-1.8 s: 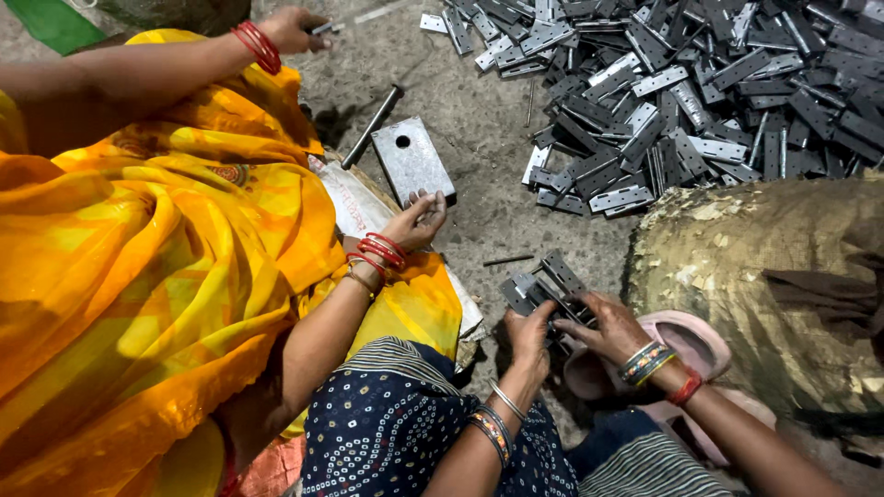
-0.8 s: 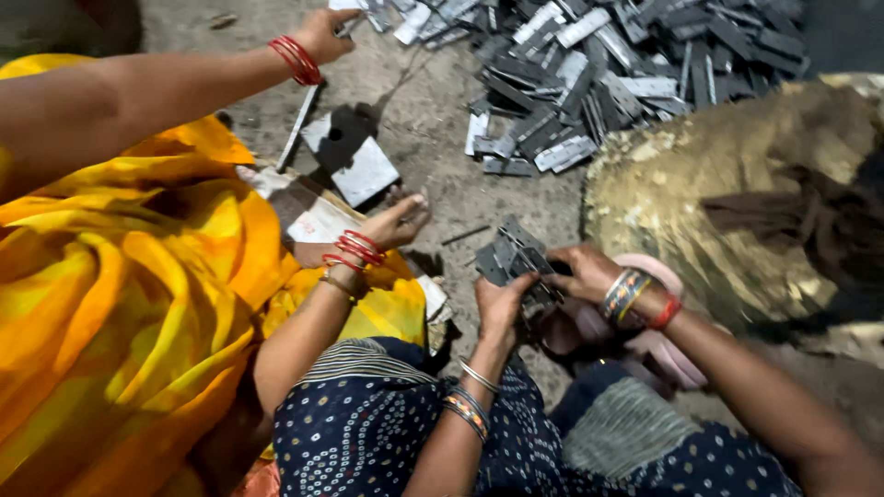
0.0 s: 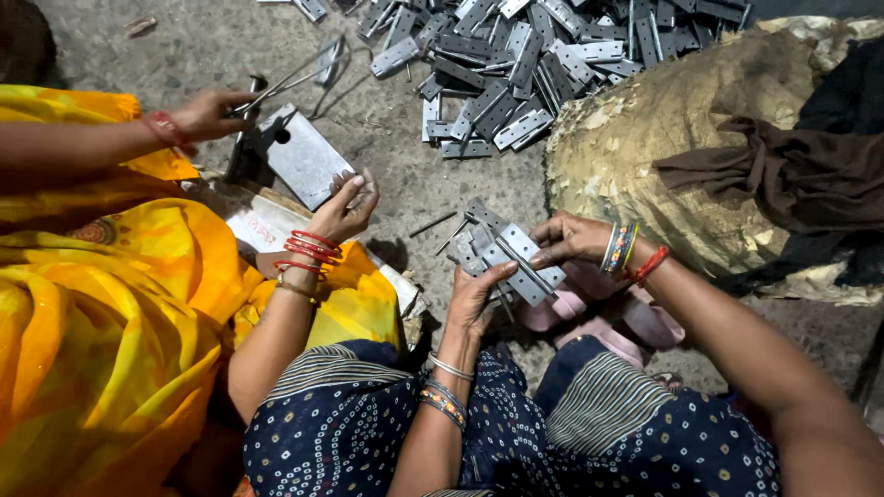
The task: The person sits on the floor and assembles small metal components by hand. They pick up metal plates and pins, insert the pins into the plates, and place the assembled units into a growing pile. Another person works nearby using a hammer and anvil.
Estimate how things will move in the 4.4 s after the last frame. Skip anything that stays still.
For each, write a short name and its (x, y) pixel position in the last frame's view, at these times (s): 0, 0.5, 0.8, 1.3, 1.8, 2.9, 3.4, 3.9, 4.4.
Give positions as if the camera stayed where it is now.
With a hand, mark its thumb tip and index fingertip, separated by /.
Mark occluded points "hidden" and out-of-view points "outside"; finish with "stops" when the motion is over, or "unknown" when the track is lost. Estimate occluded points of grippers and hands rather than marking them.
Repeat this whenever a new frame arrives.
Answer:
stack of metal hinges: (497, 260) (474, 250) (464, 256) (461, 258) (462, 257) (457, 258) (450, 263) (446, 255) (452, 266)
folded metal hinge: hidden hidden hidden hidden hidden hidden (508, 119) (470, 202) (482, 221)
left hand: (513, 267)/(501, 243) (456, 243)/(475, 230) (473, 248)/(472, 240) (470, 245)/(470, 244) (470, 242)/(470, 241) (465, 243)/(465, 243) (449, 247)/(449, 246) (436, 246)/(441, 239) (447, 252)/(447, 249)
right hand: (535, 264)/(523, 260) (505, 259)/(515, 240) (503, 192)/(513, 184) (501, 130)/(487, 116) (514, 156)/(494, 144) (496, 150)/(515, 133) (506, 126)/(509, 119) (470, 209)/(472, 194) (494, 217)/(494, 204)

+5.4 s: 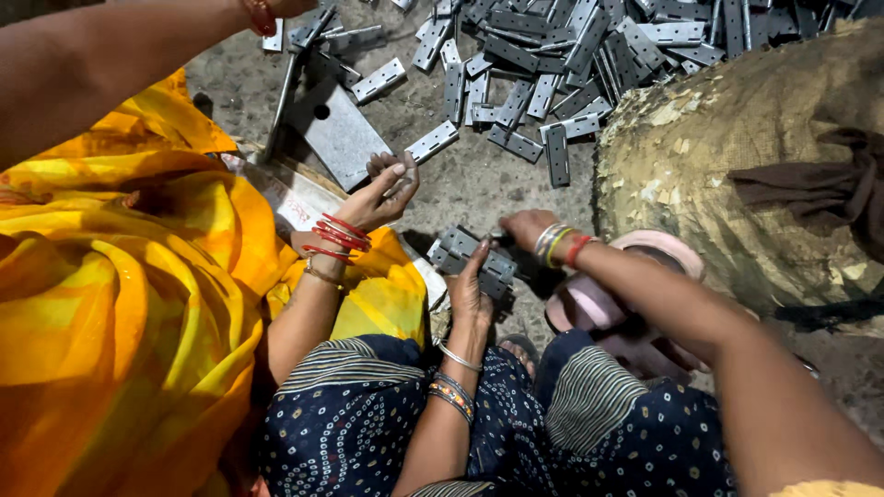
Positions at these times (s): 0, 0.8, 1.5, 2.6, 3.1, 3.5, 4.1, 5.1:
stack of metal hinges: (472, 260) (508, 218) (508, 209) (507, 208) (506, 207) (505, 213) stops
folded metal hinge: (500, 237) (578, 176) (528, 197) (547, 167) (566, 163) (536, 165) (535, 183) (532, 202)
left hand: (485, 249)/(475, 240) (530, 224)/(515, 204) (522, 217)/(503, 197) (519, 221)/(508, 199) (518, 218)/(507, 197) (516, 223)/(510, 204) (518, 225)/(511, 207) (521, 220)/(519, 207)
right hand: (515, 233)/(512, 228) (568, 202)/(583, 184) (534, 217)/(546, 210) (549, 200)/(557, 196) (561, 198)/(565, 194) (544, 198)/(551, 191) (539, 207)/(549, 199) (543, 217)/(554, 209)

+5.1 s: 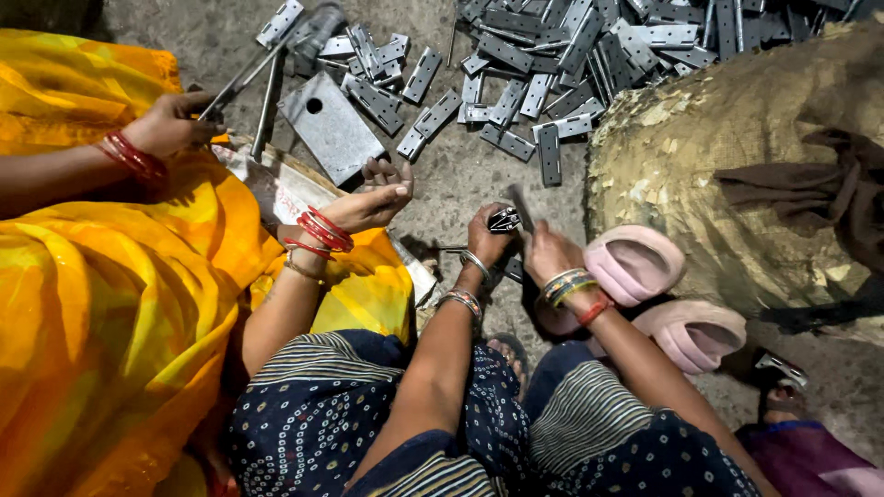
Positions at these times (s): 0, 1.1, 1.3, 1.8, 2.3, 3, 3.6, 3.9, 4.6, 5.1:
stack of metal hinges: (504, 220) (507, 219) (505, 219) (496, 208) (491, 203) (490, 199) (489, 201) (487, 200) (487, 201) (479, 206)
folded metal hinge: (521, 210) (550, 167) (515, 203) (512, 201) (496, 205) (500, 181) (542, 155) (523, 157) (506, 188) (537, 181)
left hand: (514, 227)/(512, 214) (516, 228)/(511, 213) (516, 228)/(512, 212) (505, 214)/(499, 200) (500, 212)/(497, 198) (499, 211)/(494, 197) (497, 210)/(493, 195) (493, 210)/(492, 198) (493, 210)/(493, 195) (495, 192)/(488, 193)
right hand: (532, 225)/(543, 218) (550, 203)/(564, 202) (528, 220)/(540, 215) (519, 226)/(532, 225) (507, 221)/(521, 219) (515, 212)/(524, 212) (529, 188)/(539, 190) (532, 191)/(544, 193) (513, 214)/(528, 216) (545, 207)/(543, 216)

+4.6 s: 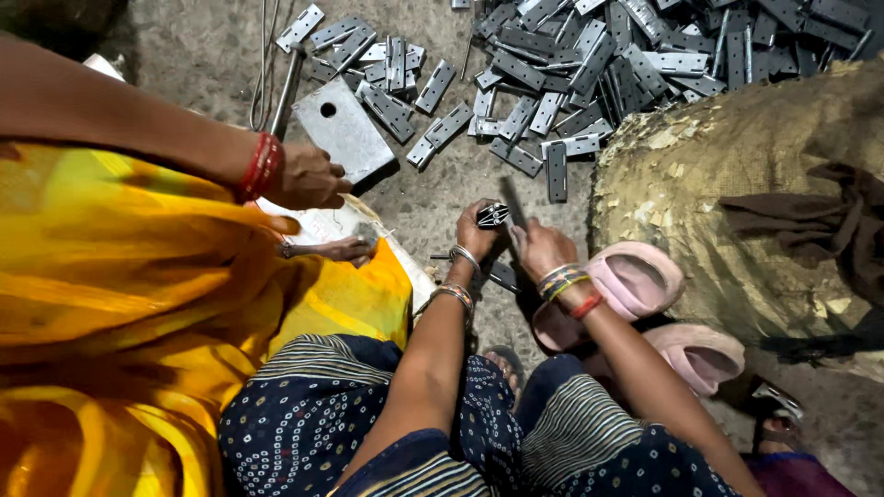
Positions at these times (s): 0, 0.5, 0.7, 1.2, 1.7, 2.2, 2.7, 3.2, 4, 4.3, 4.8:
stack of metal hinges: (492, 215) (484, 220) (497, 229) (488, 249) (496, 303) (500, 302) (501, 295) (500, 303) (497, 292) (496, 290) (481, 289)
folded metal hinge: (512, 204) (543, 200) (543, 208) (526, 249) (526, 305) (533, 304) (532, 289) (531, 301) (526, 285) (517, 260) hidden
left hand: (497, 225)/(498, 210) (501, 208)/(494, 208) (508, 215)/(512, 213) (503, 237)/(496, 228) (515, 294)/(504, 275) (530, 302)/(518, 287) (527, 297)/(519, 285) (512, 297)/(510, 287) (498, 278)/(499, 272) (499, 273)/(499, 265) (484, 264)/(477, 259)
right hand: (517, 230)/(532, 234) (549, 226)/(546, 235) (565, 239)/(563, 235) (543, 276)/(541, 260) (557, 288)/(543, 283) (544, 306)/(538, 295) (536, 310)/(548, 300) (535, 319)/(540, 295) (543, 301)/(537, 285) (549, 287)/(561, 260) (499, 340)/(509, 315)

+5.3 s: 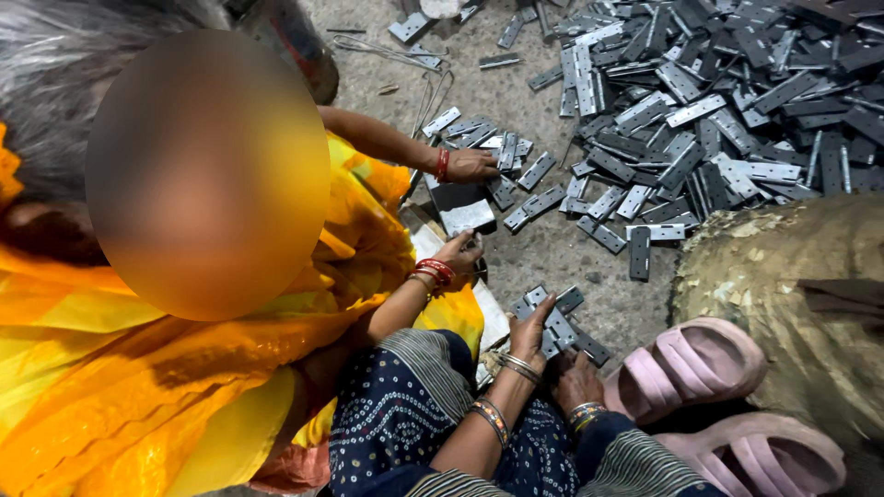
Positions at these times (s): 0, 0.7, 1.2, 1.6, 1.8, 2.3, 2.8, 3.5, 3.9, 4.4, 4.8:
stack of metal hinges: (546, 322) (539, 320) (526, 307) (578, 329) (570, 338) (593, 431) outside outside outside (547, 347) (568, 347)
left hand: (553, 298)/(543, 298) (546, 297)/(539, 296) (521, 279)/(522, 285) (558, 292)/(578, 294) (577, 308)/(585, 306) (632, 375)/(641, 356) outside/(675, 468) outside (723, 493)/(713, 464) (567, 326)/(557, 316) (591, 341)/(582, 332)
right hand: (555, 386)/(569, 358) (563, 367)/(559, 355) (583, 331)/(595, 308) (609, 317)/(631, 283) (651, 337)/(666, 304) (744, 446)/(769, 380) outside/(818, 462) outside outside outside outside

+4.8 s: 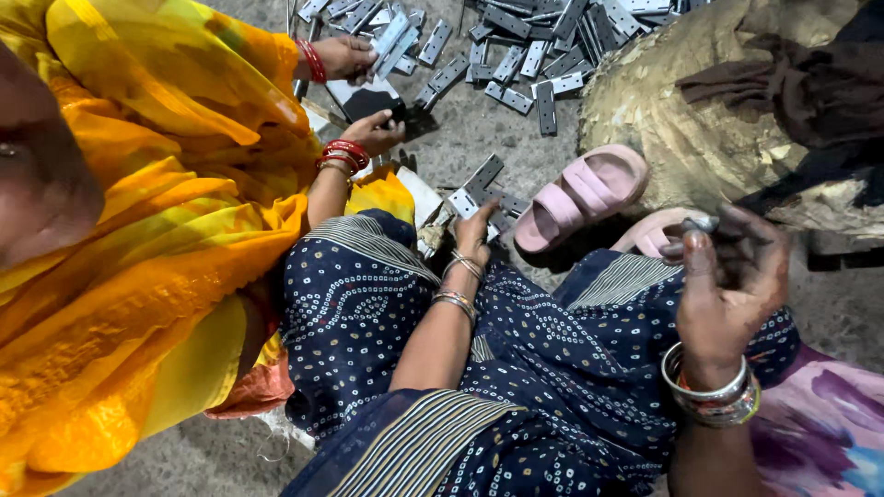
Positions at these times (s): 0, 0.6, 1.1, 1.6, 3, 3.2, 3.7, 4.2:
stack of metal hinges: (477, 210) (483, 226) (470, 212) (460, 216) (452, 225) stops
small whitish piece: (700, 221) (667, 223) (650, 232) (629, 240) hidden hidden hidden hidden
left hand: (498, 202)/(490, 198) (498, 234)/(487, 217) (496, 215)/(467, 225) (485, 220)/(467, 239) (557, 219)/(548, 209) (556, 205)/(556, 197) (538, 200)/(534, 190) (543, 208)/(537, 191)
right hand: (696, 234)/(726, 218) (669, 230)/(687, 215) (650, 234)/(668, 217) (624, 248)/(639, 221) (619, 243)/(612, 240) (652, 203)/(606, 191) (638, 200)/(584, 168) (618, 214)/(591, 168)

